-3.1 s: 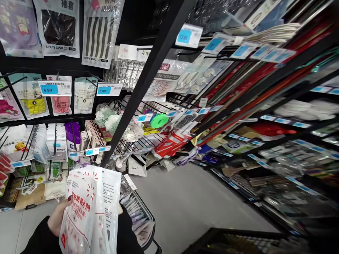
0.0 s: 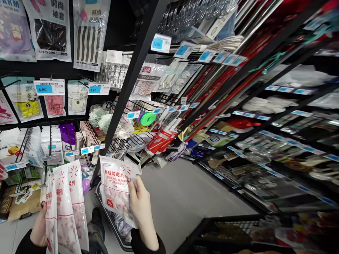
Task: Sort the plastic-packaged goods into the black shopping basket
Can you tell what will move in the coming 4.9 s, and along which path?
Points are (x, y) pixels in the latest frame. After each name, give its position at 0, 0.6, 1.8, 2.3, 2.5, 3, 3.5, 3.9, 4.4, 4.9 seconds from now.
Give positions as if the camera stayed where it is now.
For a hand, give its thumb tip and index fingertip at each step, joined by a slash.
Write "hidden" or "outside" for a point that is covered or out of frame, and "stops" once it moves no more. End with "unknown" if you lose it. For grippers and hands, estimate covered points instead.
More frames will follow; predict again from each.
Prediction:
stack of white and red mothproof tablet packets: (65, 210) (80, 216) (68, 201) (68, 206) (68, 207) (76, 212) (77, 207) (68, 196) (66, 198) (64, 199)
white and red mothproof tablet packet: hidden hidden (149, 208) (125, 191) (118, 186) hidden hidden hidden hidden hidden
white and red mothproof tablet packet: hidden hidden hidden hidden hidden hidden (79, 213) (107, 195) (160, 214) (129, 205)
left hand: (49, 202)/(55, 191) (68, 206)/(72, 198) (62, 196)/(61, 190) (59, 199)/(60, 191) (58, 201)/(60, 195) (67, 204)/(68, 202) (71, 203)/(73, 201) (65, 201)/(66, 200) (59, 201)/(56, 185) (55, 204)/(53, 190)
right hand: (128, 179)/(126, 177) (88, 189)/(85, 181) (135, 189)/(129, 188) unknown

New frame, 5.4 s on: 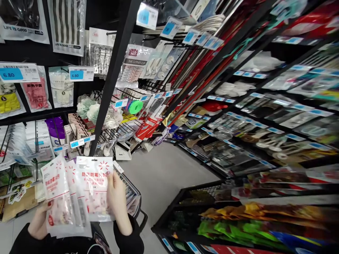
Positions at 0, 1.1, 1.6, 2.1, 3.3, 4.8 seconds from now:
stack of white and red mothproof tablet packets: (63, 198) (66, 198) (57, 196) (59, 198) (72, 206) (58, 203)
white and red mothproof tablet packet: hidden (70, 193) (133, 192) (139, 190) hidden hidden
left hand: (55, 204)/(59, 190) (59, 193)/(59, 187) (50, 193)/(47, 188) (55, 198)/(51, 189) (62, 200)/(64, 192) (44, 197)/(51, 192)
right hand: (109, 172)/(105, 177) (80, 187)/(84, 191) (122, 177)/(122, 174) (125, 180)/(126, 179) (91, 171)/(93, 173) (115, 178)/(112, 182)

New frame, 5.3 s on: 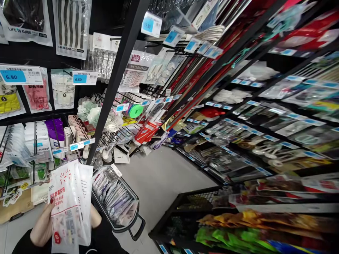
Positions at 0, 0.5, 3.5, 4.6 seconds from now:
stack of white and red mothproof tablet packets: (69, 207) (74, 208) (76, 209) (62, 200)
left hand: (59, 200)/(57, 192) (61, 199)/(63, 192) (63, 199)/(66, 197) (54, 194)/(52, 183)

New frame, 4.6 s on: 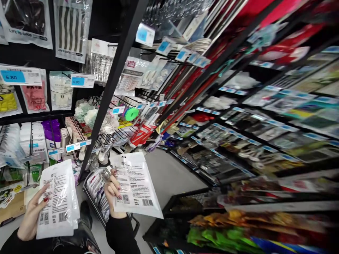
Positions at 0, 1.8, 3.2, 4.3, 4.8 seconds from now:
stack of white and red mothproof tablet packets: (57, 200) (67, 200) (59, 200) (62, 197) (70, 192)
left hand: (50, 194)/(48, 183) (61, 193)/(58, 186) (50, 194)/(48, 187) (52, 190)/(51, 185) unknown
right hand: (118, 175)/(114, 173) (76, 192)/(80, 190) unknown

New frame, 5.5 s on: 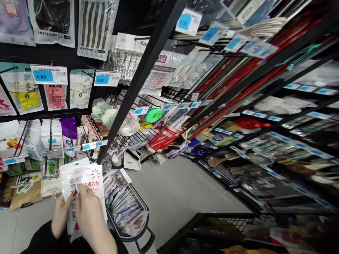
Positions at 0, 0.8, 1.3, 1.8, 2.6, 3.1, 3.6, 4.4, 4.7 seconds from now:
stack of white and red mothproof tablet packets: (83, 194) (82, 204) (81, 206) (82, 199) (73, 198) (76, 200) (77, 197) (68, 186) (74, 196)
white and red mothproof tablet packet: hidden hidden hidden hidden hidden hidden (80, 202) (108, 185) (129, 185)
left hand: (76, 194)/(75, 190) (69, 192)/(67, 183) (74, 189)/(76, 189) (71, 186)/(74, 184) (61, 184)/(64, 179) (65, 185)/(68, 183) (70, 187)/(72, 187) (65, 186)/(65, 181) (66, 190)/(59, 174)
right hand: (82, 198)/(76, 192) (100, 185)/(97, 175) (91, 195)/(93, 182) (95, 191)/(95, 191) (133, 181)/(134, 181) (98, 185)/(94, 184) (91, 197)/(97, 194) (120, 184)/(119, 177) (141, 184)/(140, 183)

